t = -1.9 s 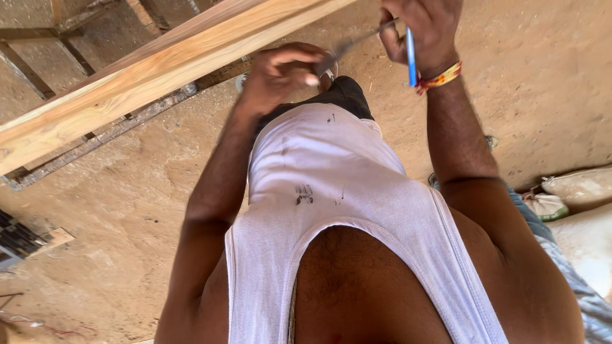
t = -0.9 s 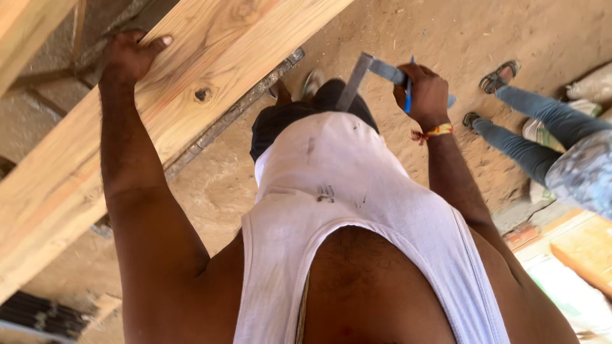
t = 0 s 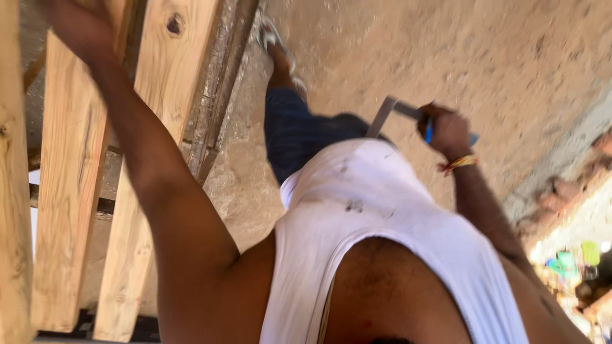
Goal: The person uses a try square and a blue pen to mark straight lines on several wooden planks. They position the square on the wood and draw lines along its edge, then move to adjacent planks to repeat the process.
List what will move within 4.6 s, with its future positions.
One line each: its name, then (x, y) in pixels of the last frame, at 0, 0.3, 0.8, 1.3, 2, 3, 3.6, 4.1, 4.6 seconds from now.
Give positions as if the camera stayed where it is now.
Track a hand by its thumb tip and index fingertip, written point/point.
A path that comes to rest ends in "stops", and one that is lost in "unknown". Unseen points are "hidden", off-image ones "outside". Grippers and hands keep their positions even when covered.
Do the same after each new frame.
metal try square: (394, 108) (338, 83) (201, 120) (159, 176) (166, 151) (172, 154) (171, 158) (195, 153) (176, 154)
blue pen: (428, 129) (382, 97) (227, 106) (188, 151) (145, 119) (150, 123) (147, 128) (162, 158) (142, 116)
left hand: (105, 14)/(74, 2) (237, 145)/(226, 137) (239, 176)/(231, 171) (203, 178)/(203, 169) (210, 160)/(216, 157) (212, 160)/(216, 154) stops
right hand: (421, 122)/(421, 113) (367, 95)/(368, 83) (208, 130)/(206, 129) (184, 171)/(186, 166) (157, 134)/(137, 137) (158, 134)/(138, 142) (139, 140)/(133, 144) (168, 171)/(164, 167) (139, 133)/(141, 131)

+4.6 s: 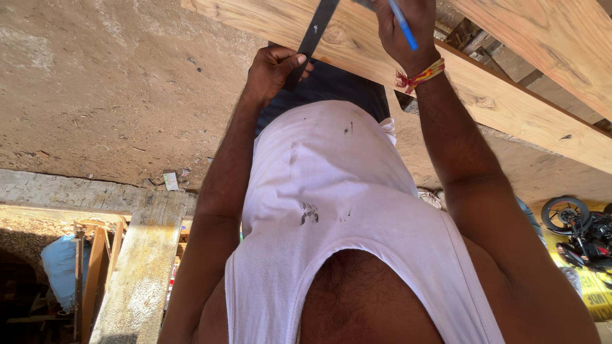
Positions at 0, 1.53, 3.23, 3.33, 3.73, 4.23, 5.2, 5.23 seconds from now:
metal try square: (323, 17) (320, 16) (323, 14) (325, 13) (323, 7) (312, 4) (311, 10) (311, 12)
blue pen: (402, 21) (406, 33) hidden (395, 17) (400, 27) (391, 21) (394, 24) (394, 26)
left hand: (303, 57)/(307, 62) (301, 55)/(305, 57) (302, 56)/(305, 62) (303, 57)/(306, 63) (296, 58)/(300, 61) (287, 57)/(292, 60) stops
right hand: outside (379, 15)/(385, 1) unknown

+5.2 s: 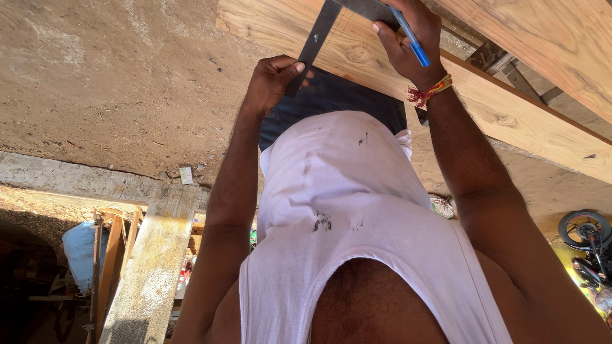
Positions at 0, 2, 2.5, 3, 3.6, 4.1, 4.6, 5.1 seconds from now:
metal try square: (326, 19) outside (345, 10) (356, 7) (350, 12) (347, 12) (340, 27) outside
blue pen: (408, 35) hidden hidden hidden (351, 55) (329, 61) (357, 5) (313, 100)
left hand: (302, 64)/(307, 68) (310, 47)/(313, 47) (313, 75)/(317, 76) (323, 74)/(327, 72) (318, 72)/(321, 74) (316, 72)/(319, 72) (318, 76)/(320, 78) (311, 70)/(315, 68)

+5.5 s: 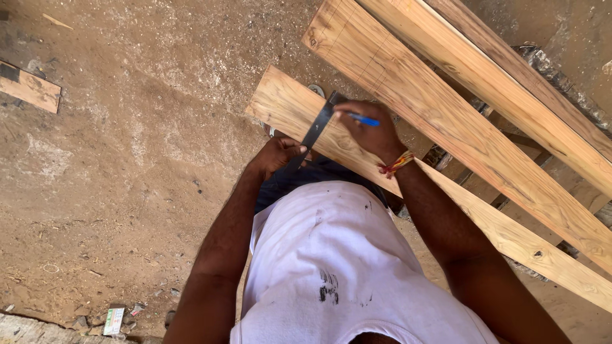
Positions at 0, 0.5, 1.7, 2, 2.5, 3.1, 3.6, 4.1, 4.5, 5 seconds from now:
metal try square: (325, 115) (326, 107) (317, 74) (312, 72) stops
blue pen: (360, 118) (368, 115) (366, 78) (359, 75) (355, 80) (356, 80) (355, 79) (356, 80) (360, 79) (297, 87)
left hand: (305, 150)/(305, 153) (301, 146)/(304, 151) (292, 119)/(294, 122) (289, 116)/(291, 119) stops
right hand: (337, 116)/(335, 110) (356, 117)/(356, 97) (350, 79)/(350, 58) (346, 80)/(344, 54) (345, 83)/(340, 56) (345, 83)/(340, 56) (346, 82)/(341, 56) (346, 83)/(341, 58) (348, 76)/(345, 57) (283, 95)/(282, 97)

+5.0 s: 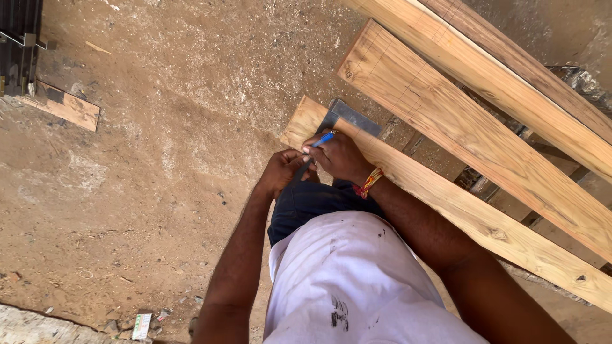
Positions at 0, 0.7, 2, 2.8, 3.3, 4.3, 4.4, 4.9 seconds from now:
metal try square: (332, 116) (315, 135) (330, 133) (332, 129) (332, 127) (323, 119) (322, 118) (318, 116)
blue pen: (320, 141) (318, 134) (381, 144) (382, 142) (377, 136) (338, 103) (332, 108) (352, 121)
left hand: (307, 158)/(311, 162) (303, 157)/(307, 164) (309, 172)/(309, 174) (309, 165)/(313, 169) (310, 162)/(311, 167) (308, 148)/(309, 150) (308, 148)/(310, 150) (307, 142)/(308, 142)
right hand: (306, 150)/(305, 149) (317, 127)/(321, 125) (366, 144)/(368, 126) (367, 139)/(367, 122) (356, 131)/(350, 123) (322, 115)/(325, 114) (323, 115)/(327, 115) (334, 119)/(331, 104)

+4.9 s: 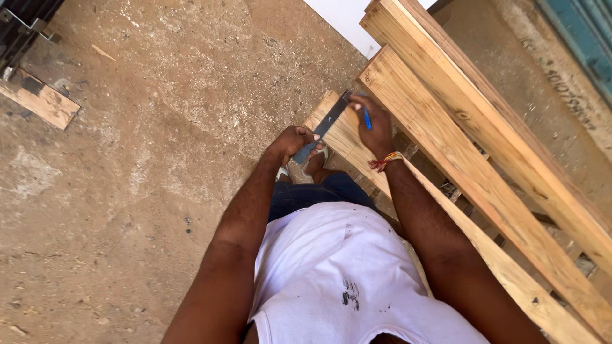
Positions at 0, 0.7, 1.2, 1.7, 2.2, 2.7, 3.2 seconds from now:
metal try square: (335, 113) (358, 149) (339, 139) (329, 136) stops
blue pen: (366, 117) (384, 155) (363, 145) (355, 152) stops
left hand: (317, 139)/(316, 142) (318, 163)/(316, 164) (353, 146)/(334, 139) (343, 145)/(327, 138) stops
right hand: (352, 112)/(351, 99) (373, 165)/(374, 145) (355, 152)/(352, 139) (346, 158)/(345, 146) stops

